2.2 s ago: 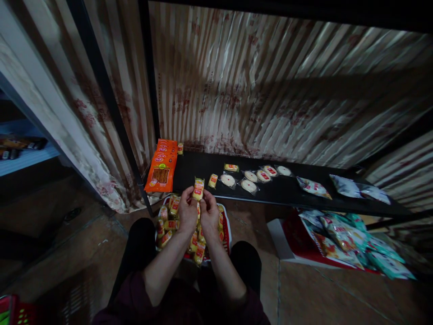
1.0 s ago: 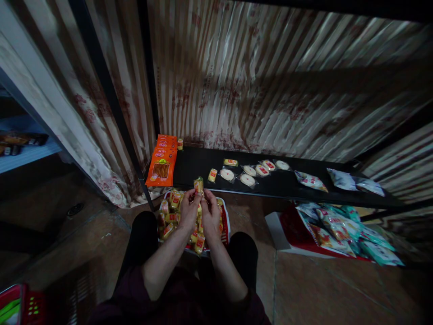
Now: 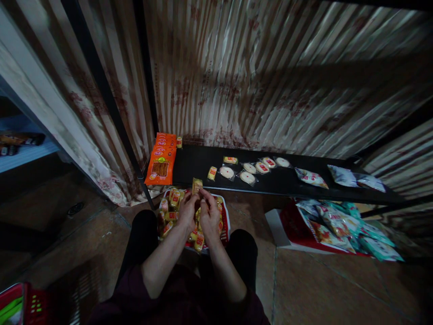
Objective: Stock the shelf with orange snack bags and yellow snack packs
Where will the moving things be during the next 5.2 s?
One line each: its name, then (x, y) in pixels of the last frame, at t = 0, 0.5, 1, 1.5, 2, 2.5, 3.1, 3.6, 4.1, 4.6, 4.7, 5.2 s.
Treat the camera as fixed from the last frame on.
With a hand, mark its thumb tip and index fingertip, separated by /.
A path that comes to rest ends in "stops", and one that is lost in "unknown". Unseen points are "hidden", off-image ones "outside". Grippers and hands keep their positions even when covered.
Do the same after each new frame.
yellow snack pack: (197, 186) (198, 185) (198, 186) (198, 187) (195, 188) (195, 188) (194, 189) (192, 187) (190, 177) (187, 164) (187, 161) (185, 152)
left hand: (200, 195)/(198, 193) (198, 195)/(197, 194) (196, 197)/(197, 196) (196, 197)/(195, 199) (198, 197)/(195, 196) (193, 197)/(192, 194) (192, 202)/(194, 193) (189, 197)/(190, 189) (188, 187)/(188, 179) (188, 172)/(187, 166) (189, 169)/(187, 163) (188, 158)/(186, 154)
right hand: (204, 201)/(202, 190) (205, 202)/(202, 193) (205, 204)/(199, 196) (203, 206)/(196, 198) (201, 205)/(198, 195) (197, 203)/(199, 194) (200, 199)/(198, 194) (195, 195)/(194, 191) (191, 185)/(190, 181) (189, 170)/(188, 167) (189, 168)/(188, 165) (186, 158)/(186, 156)

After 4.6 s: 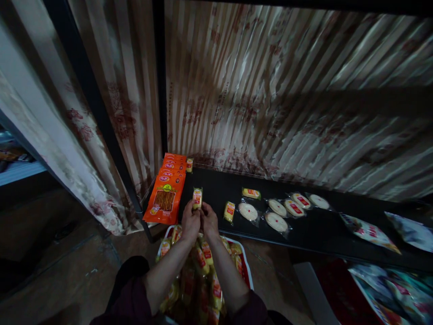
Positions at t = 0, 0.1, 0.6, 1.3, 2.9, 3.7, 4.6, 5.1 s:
yellow snack pack: (197, 199) (197, 195) (194, 180) (191, 169) stops
left hand: (198, 212)/(197, 202) (199, 207)/(197, 198) (198, 189)/(196, 183) (195, 178)/(194, 174) (198, 181)/(190, 172) stops
right hand: (199, 208)/(198, 203) (199, 204)/(198, 199) (196, 189)/(195, 185) (195, 179)/(193, 176) (191, 162)/(195, 164) unknown

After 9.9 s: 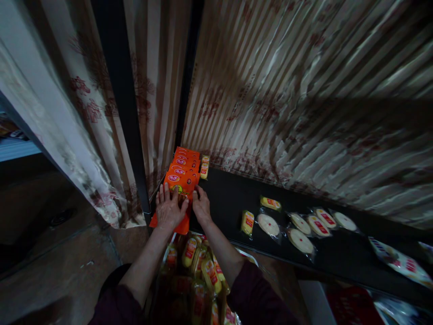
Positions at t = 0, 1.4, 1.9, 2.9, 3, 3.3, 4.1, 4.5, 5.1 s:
left hand: (184, 200)/(176, 187) (188, 200)/(178, 184) (185, 199)/(178, 182) (182, 198)/(176, 182) (183, 198)/(177, 182) (184, 197)/(178, 181) (182, 198)/(179, 184) (185, 198)/(181, 184) (193, 248)/(202, 235)
right hand: (196, 192)/(195, 186) (196, 179)/(194, 181) (196, 177)/(195, 178) (188, 188)/(191, 180) (188, 189)/(190, 181) (189, 188)/(191, 181) (189, 188)/(191, 181) (194, 193)/(197, 186) (221, 243)/(219, 230)

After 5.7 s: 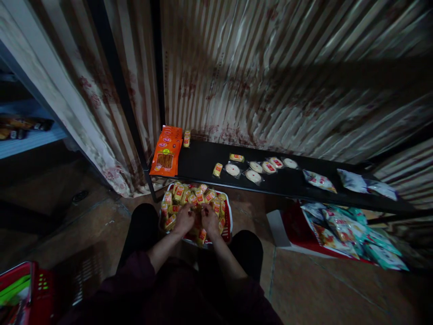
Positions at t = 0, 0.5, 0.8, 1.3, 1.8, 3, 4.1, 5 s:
yellow snack pack: (200, 199) (200, 199) (201, 194) (203, 194) (205, 191) (205, 188) stops
left hand: (192, 213)/(195, 206) (199, 208)/(203, 204) (199, 207)/(201, 202) (200, 208)/(202, 201) (200, 204)/(202, 199) unknown
right hand: (204, 211)/(201, 205) (207, 201)/(203, 193) (206, 197)/(202, 192) (204, 198)/(204, 195) (209, 196)/(208, 191) (206, 196)/(206, 189) (204, 196)/(204, 187) (209, 198)/(207, 187)

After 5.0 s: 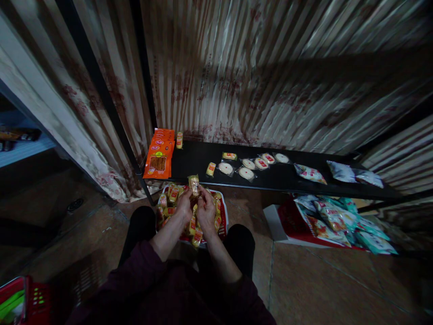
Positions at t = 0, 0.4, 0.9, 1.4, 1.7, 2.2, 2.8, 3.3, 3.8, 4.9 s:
yellow snack pack: (194, 185) (193, 185) (193, 185) (194, 184) (194, 184) (196, 187) (196, 188) (194, 187) (193, 184) (186, 166)
left hand: (194, 189)/(194, 189) (191, 190)/(192, 190) (191, 192)/(192, 191) (193, 194)/(194, 192) (195, 193)/(196, 192) (195, 192)/(193, 191) (195, 194)/(194, 193) (193, 196)/(192, 190) (192, 192)/(190, 186) (182, 174)/(183, 168)
right hand: (201, 198)/(198, 187) (199, 197)/(197, 189) (196, 197)/(194, 191) (197, 195)/(196, 191) (200, 195)/(197, 191) (203, 197)/(198, 191) (198, 194)/(198, 190) (198, 195)/(197, 190) (195, 191)/(194, 187) (188, 171)/(187, 169)

